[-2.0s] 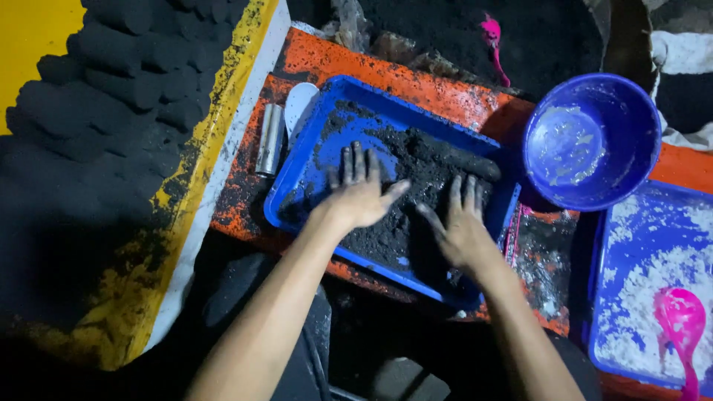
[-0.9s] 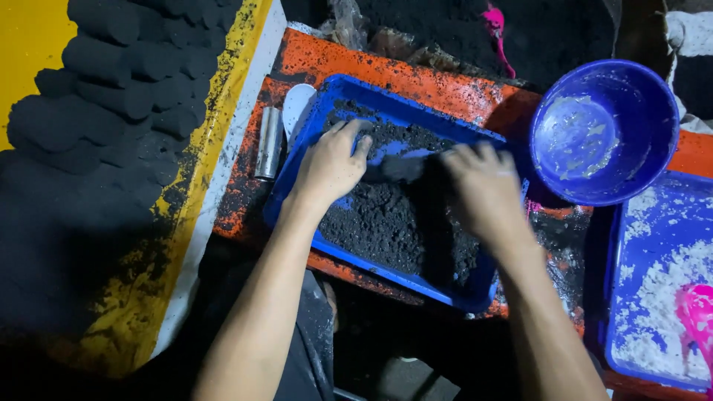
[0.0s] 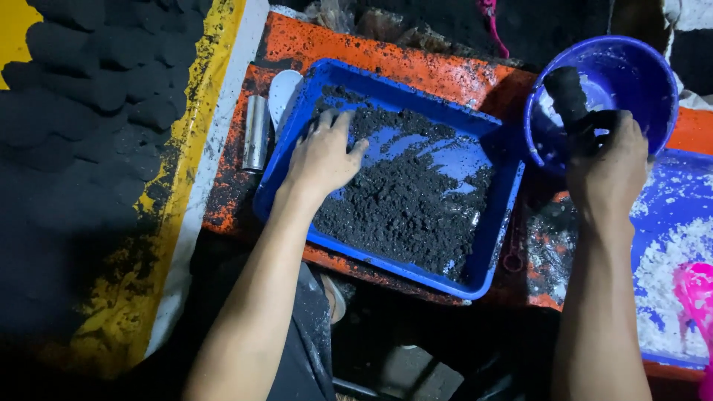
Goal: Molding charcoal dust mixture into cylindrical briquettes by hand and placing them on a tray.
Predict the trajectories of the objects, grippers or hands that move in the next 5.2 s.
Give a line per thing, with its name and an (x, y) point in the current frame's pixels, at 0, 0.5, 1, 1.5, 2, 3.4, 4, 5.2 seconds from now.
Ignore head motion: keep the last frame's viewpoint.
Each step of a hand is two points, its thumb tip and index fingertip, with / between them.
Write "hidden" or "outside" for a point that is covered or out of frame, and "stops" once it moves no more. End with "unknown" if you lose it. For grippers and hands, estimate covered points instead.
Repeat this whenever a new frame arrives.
crumbly black charcoal dust mixture: (401, 206) (402, 209) (393, 198) (397, 213) (432, 245) (463, 232) (491, 269) (415, 237)
left hand: (368, 141)/(351, 111) (389, 132)/(354, 106) (381, 136)/(370, 109) (411, 162)/(413, 154) (449, 214)/(442, 186) (496, 252)/(474, 231) (453, 230)/(411, 192) (394, 197)/(368, 150)
right hand: (584, 136)/(598, 123) (459, 141)/(462, 128) (424, 159)/(425, 133) (396, 191)/(391, 182) (450, 258)/(447, 231) (522, 185)/(525, 161) (511, 245)/(508, 201) (409, 229)/(419, 173)

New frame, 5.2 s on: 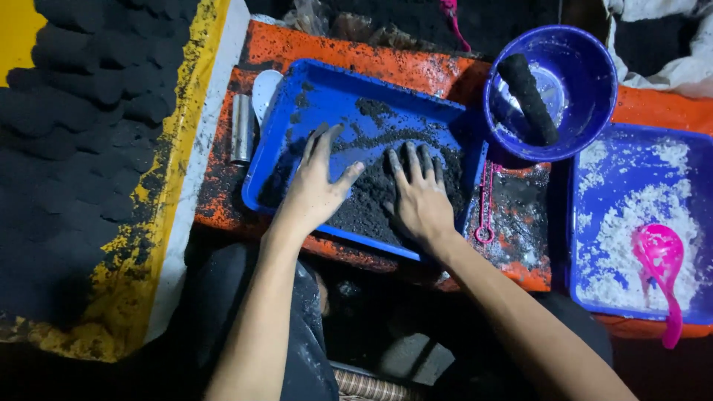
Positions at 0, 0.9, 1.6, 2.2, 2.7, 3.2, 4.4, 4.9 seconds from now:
crumbly black charcoal dust mixture: (379, 192) (379, 167) (391, 164) (383, 170) (375, 171) (379, 172) (387, 162) (370, 170)
left hand: (362, 165)/(338, 127) (392, 232)/(400, 211) (375, 191)/(388, 169) (364, 134)/(360, 132) (360, 119)/(356, 124) (357, 111)/(353, 118) (358, 124)/(352, 126) (347, 116)/(340, 114)
right hand: (386, 207)/(390, 154) (382, 183)/(391, 134) (421, 194)/(420, 163) (378, 154)/(392, 142) (377, 122)/(376, 124) (389, 164)/(400, 123) (344, 206)/(352, 189) (377, 116)/(377, 137)

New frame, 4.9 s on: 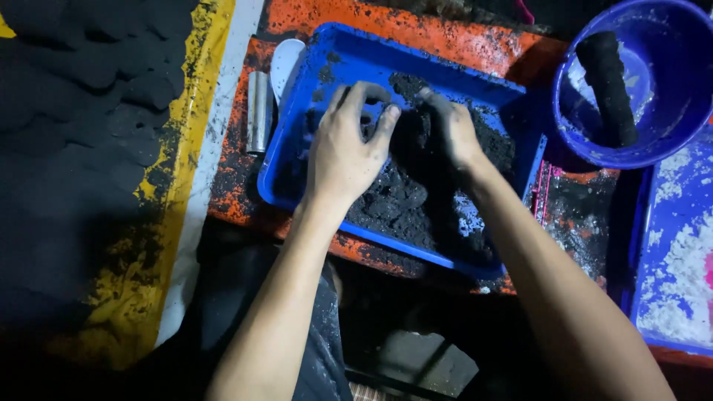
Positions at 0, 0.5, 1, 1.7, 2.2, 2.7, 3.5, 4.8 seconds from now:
crumbly black charcoal dust mixture: (412, 173) (420, 178) (418, 184) (414, 185) (409, 189) (413, 190) (423, 187) (406, 177)
left hand: (396, 112)/(386, 107) (395, 109)/(391, 103) (399, 112)/(394, 109) (386, 116)/(382, 114) (392, 119)/(382, 118) (398, 118)/(383, 119) (380, 145)/(407, 125) (381, 137)/(391, 120)
right hand: (421, 103)/(418, 128) (467, 133)/(467, 115) (398, 154)/(403, 124) (429, 240)/(394, 193) (403, 168)/(397, 168) (413, 159)/(427, 162) (424, 147)/(437, 152) (441, 226)/(435, 151)

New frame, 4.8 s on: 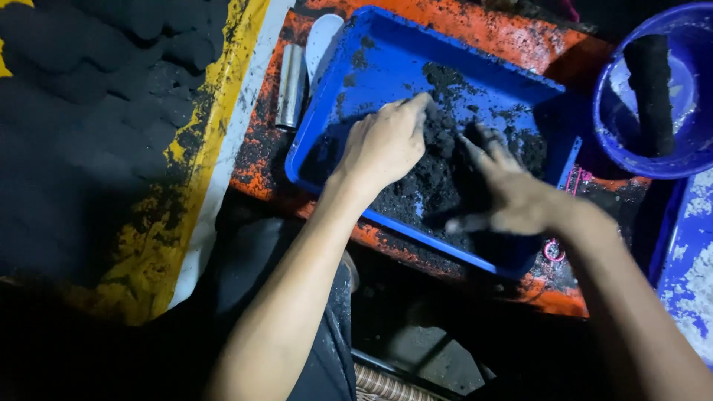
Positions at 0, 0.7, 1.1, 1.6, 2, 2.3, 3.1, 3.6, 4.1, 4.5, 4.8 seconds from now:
crumbly black charcoal dust mixture: (437, 165) (441, 171) (449, 169) (451, 166) (460, 174) (459, 168) stops
left hand: (417, 120)/(428, 105) (431, 121)/(436, 113) (463, 134)/(453, 92) (451, 146)/(442, 126) (465, 112)/(442, 159) (466, 141)/(460, 121) (469, 127)/(454, 134) (453, 135)/(441, 151) (451, 141)/(439, 122) (460, 116)/(426, 156) (457, 134)/(443, 113)
right hand: (466, 217)/(467, 142) (439, 143)/(448, 145) (515, 110)/(467, 117) (495, 178)/(503, 154) (495, 179)/(495, 158) (491, 175)/(495, 147) (492, 178)/(490, 148) (486, 179)/(487, 150) (487, 178)/(484, 153) stops

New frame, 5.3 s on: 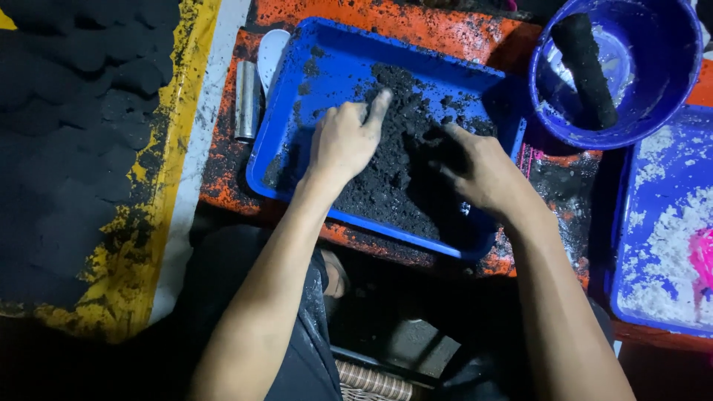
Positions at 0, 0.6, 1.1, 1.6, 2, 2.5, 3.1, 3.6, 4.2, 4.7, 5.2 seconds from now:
crumbly black charcoal dust mixture: (401, 156) (406, 157) (396, 149) (387, 153) (400, 151) (397, 146) (396, 152) stops
left hand: (394, 102)/(375, 142) (391, 128)/(385, 153) (382, 128)/(383, 106) (376, 132)/(369, 97) (372, 143)/(372, 114) (372, 155)/(370, 131) (376, 132)/(367, 135) (381, 136)/(376, 133) (379, 129)/(383, 113) (378, 136)/(377, 138) (377, 130)/(375, 121)
right hand: (439, 168)/(439, 129) (441, 179)/(445, 125) (405, 213)/(395, 141) (417, 175)/(406, 113) (454, 190)/(463, 151) (418, 188)/(416, 159) (424, 156)/(420, 143) (432, 140)/(434, 139) (424, 142)/(422, 127) (415, 147)/(415, 143) (429, 154)/(430, 145)

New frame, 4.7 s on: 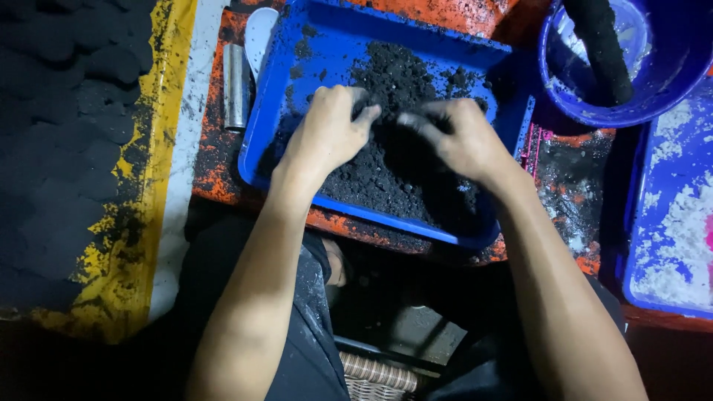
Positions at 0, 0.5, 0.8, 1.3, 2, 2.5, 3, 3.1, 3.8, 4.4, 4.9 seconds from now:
left hand: (373, 121)/(373, 123) (372, 114)/(371, 104) (372, 113)/(372, 122) (372, 94)/(351, 106) (407, 96)/(388, 73) (383, 87)/(380, 93) (364, 51)/(371, 94) (391, 84)/(393, 89) (406, 91)/(387, 116) (403, 104)/(386, 126) (389, 105)/(384, 129)
right hand: (414, 131)/(414, 126) (429, 138)/(430, 128) (439, 129)/(437, 92) (439, 118)/(464, 127) (394, 139)/(405, 84) (404, 147)/(406, 110) (440, 91)/(452, 76) (440, 105)/(457, 71) (428, 103)/(437, 112) (424, 107)/(433, 128) (434, 109)/(432, 108)

